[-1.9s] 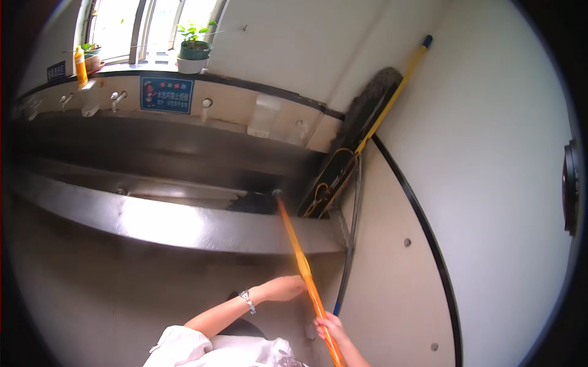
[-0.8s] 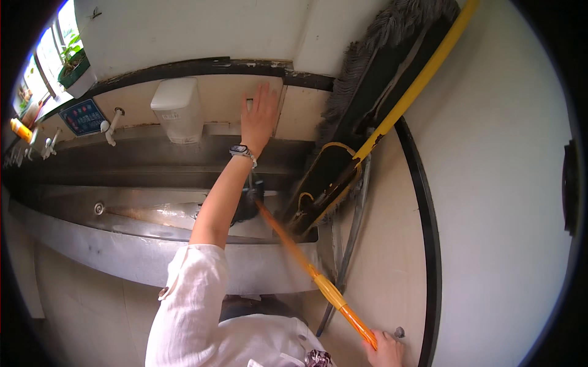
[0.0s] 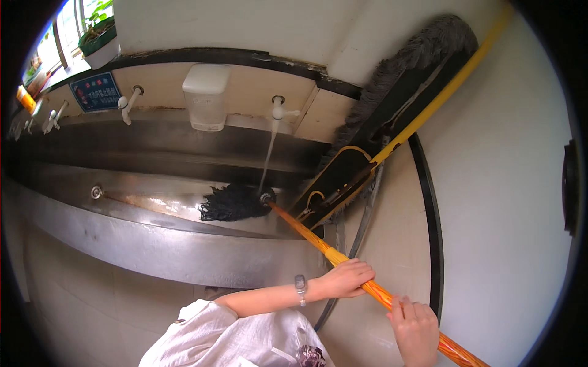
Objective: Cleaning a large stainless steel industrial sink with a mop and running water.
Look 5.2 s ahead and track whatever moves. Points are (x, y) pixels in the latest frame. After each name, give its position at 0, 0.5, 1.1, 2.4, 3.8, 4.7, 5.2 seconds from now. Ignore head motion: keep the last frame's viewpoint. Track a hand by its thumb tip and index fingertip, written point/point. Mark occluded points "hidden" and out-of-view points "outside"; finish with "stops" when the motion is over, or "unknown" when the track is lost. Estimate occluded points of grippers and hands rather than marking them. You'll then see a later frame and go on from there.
string mop with orange handle: (331, 254) (322, 258) (312, 264) (316, 244) (321, 248) (316, 245) (313, 210)
left hand: (367, 289)/(372, 280) (371, 290)/(366, 284) (362, 283)/(359, 275) (368, 259)/(359, 246) (365, 277)/(363, 266) (357, 266)/(353, 255) (361, 221)/(354, 212)

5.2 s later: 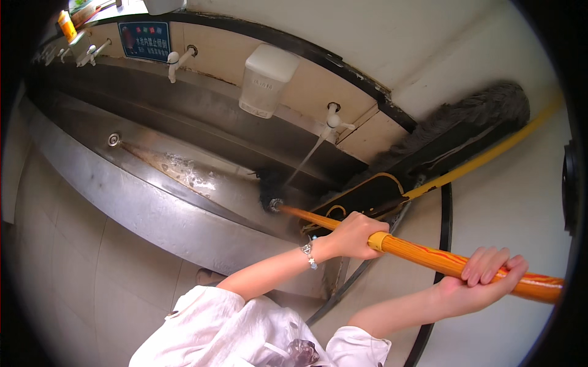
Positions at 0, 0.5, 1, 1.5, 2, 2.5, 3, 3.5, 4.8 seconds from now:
string mop with orange handle: (350, 230) (361, 228) (353, 204) (361, 212) (364, 200) (440, 175) (305, 198) (295, 193) (269, 215)
left hand: (384, 250)/(380, 241) (393, 246)/(390, 236) (388, 221)/(382, 212) (380, 232)/(385, 217) (302, 151)/(307, 151) (338, 190)/(348, 172) (304, 189)/(292, 190) (303, 191)/(289, 192) (311, 251)/(295, 244)
right hand: (521, 260)/(500, 273) (526, 251)/(510, 254) (529, 193)/(507, 203) (527, 222)/(507, 228) (528, 217)/(508, 216) (498, 92)/(472, 77) (289, 148)/(287, 145) (285, 175)/(282, 174) (283, 210)/(291, 204)

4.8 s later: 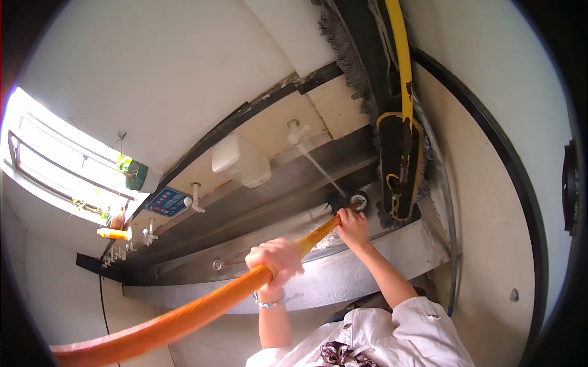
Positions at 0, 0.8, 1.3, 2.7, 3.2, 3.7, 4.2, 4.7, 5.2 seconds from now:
string mop with orange handle: (302, 247) (300, 255) (292, 287) (318, 277) (311, 274) (308, 266) (313, 271) (315, 273) (315, 275)
left hand: (294, 267)/(280, 269) (282, 262)/(278, 274) (281, 322)/(269, 325) (321, 302)/(315, 306) (301, 297)/(296, 306) (298, 283)/(291, 293) (308, 293)/(299, 301) (312, 295)/(303, 305) (314, 300)/(304, 305)
right hand: (341, 224)/(341, 215) (334, 233)/(333, 234) (320, 236)/(323, 233) (338, 245)/(334, 241) (334, 243)/(331, 239) (331, 236)/(330, 231) (334, 237)/(333, 234) stops

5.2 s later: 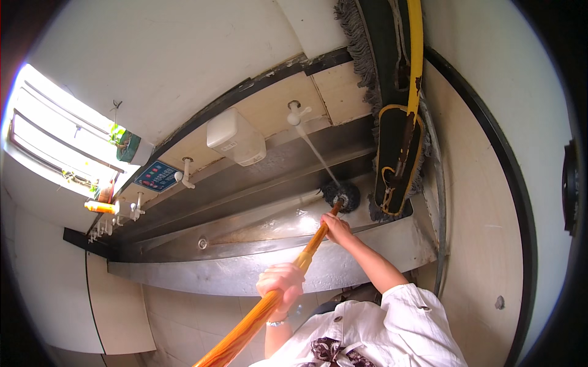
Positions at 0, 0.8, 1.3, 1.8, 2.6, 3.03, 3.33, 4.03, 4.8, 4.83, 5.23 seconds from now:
left hand: (302, 287)/(292, 291) (295, 285)/(286, 290) (291, 280)/(281, 291) (288, 279)/(280, 290) (285, 278)/(277, 289) (287, 280)/(279, 291) (288, 281)/(279, 291) (286, 280)/(278, 291) stops

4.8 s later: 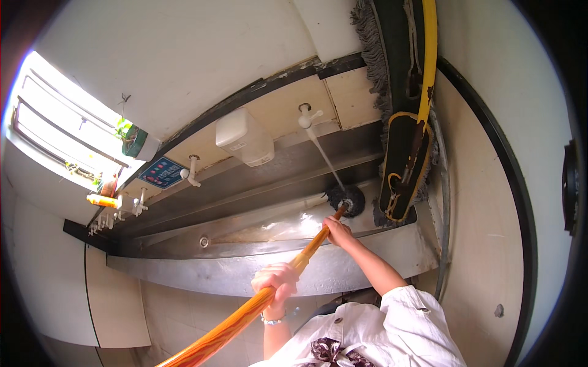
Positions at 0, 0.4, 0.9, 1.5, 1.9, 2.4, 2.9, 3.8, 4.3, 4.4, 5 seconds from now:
string mop with orange handle: (300, 261) (299, 262) (298, 262) (297, 261) (248, 282) (282, 193) (280, 173) (347, 165) (346, 158) (344, 166) (350, 177)
left hand: (290, 281)/(282, 292) (289, 281)/(282, 292) (289, 282)/(280, 293) (286, 281)/(278, 290) (192, 343)/(201, 337) (248, 169)/(247, 177) (267, 151)/(261, 154) (332, 153)/(338, 150) (363, 182)/(350, 167) (364, 178)/(351, 170) (371, 181)/(364, 176)
right hand: (326, 230)/(324, 226) (326, 230)/(324, 226) (326, 230)/(324, 226) (326, 231)/(324, 226) (305, 227)/(304, 224) (335, 173)/(332, 173) (316, 157)/(313, 157) (362, 107)/(368, 115) (331, 101)/(338, 104) (325, 115)/(333, 118) (343, 139)/(361, 153)

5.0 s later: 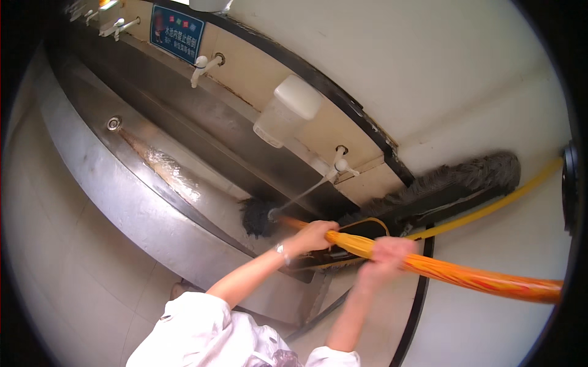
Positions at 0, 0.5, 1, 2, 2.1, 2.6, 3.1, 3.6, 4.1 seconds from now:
string mop with orange handle: (347, 242) (329, 263) (330, 260) (328, 258) (327, 259) (329, 264) (379, 275) (322, 251) (337, 255)
left hand: (335, 246)/(332, 238) (323, 260)/(318, 255) (321, 258)/(314, 256) (321, 258)/(318, 254) (321, 259)/(317, 254) (322, 259)/(316, 255) (353, 266)/(348, 259) (324, 245)/(319, 241) (323, 253)/(317, 247)
right hand: (414, 248)/(403, 256) (368, 289)/(363, 292) (384, 263)/(369, 276) (379, 261)/(367, 272) (377, 263)/(367, 272) (377, 270)/(369, 280) (452, 287)/(435, 299) (367, 252)/(367, 259) (397, 251)/(393, 262)

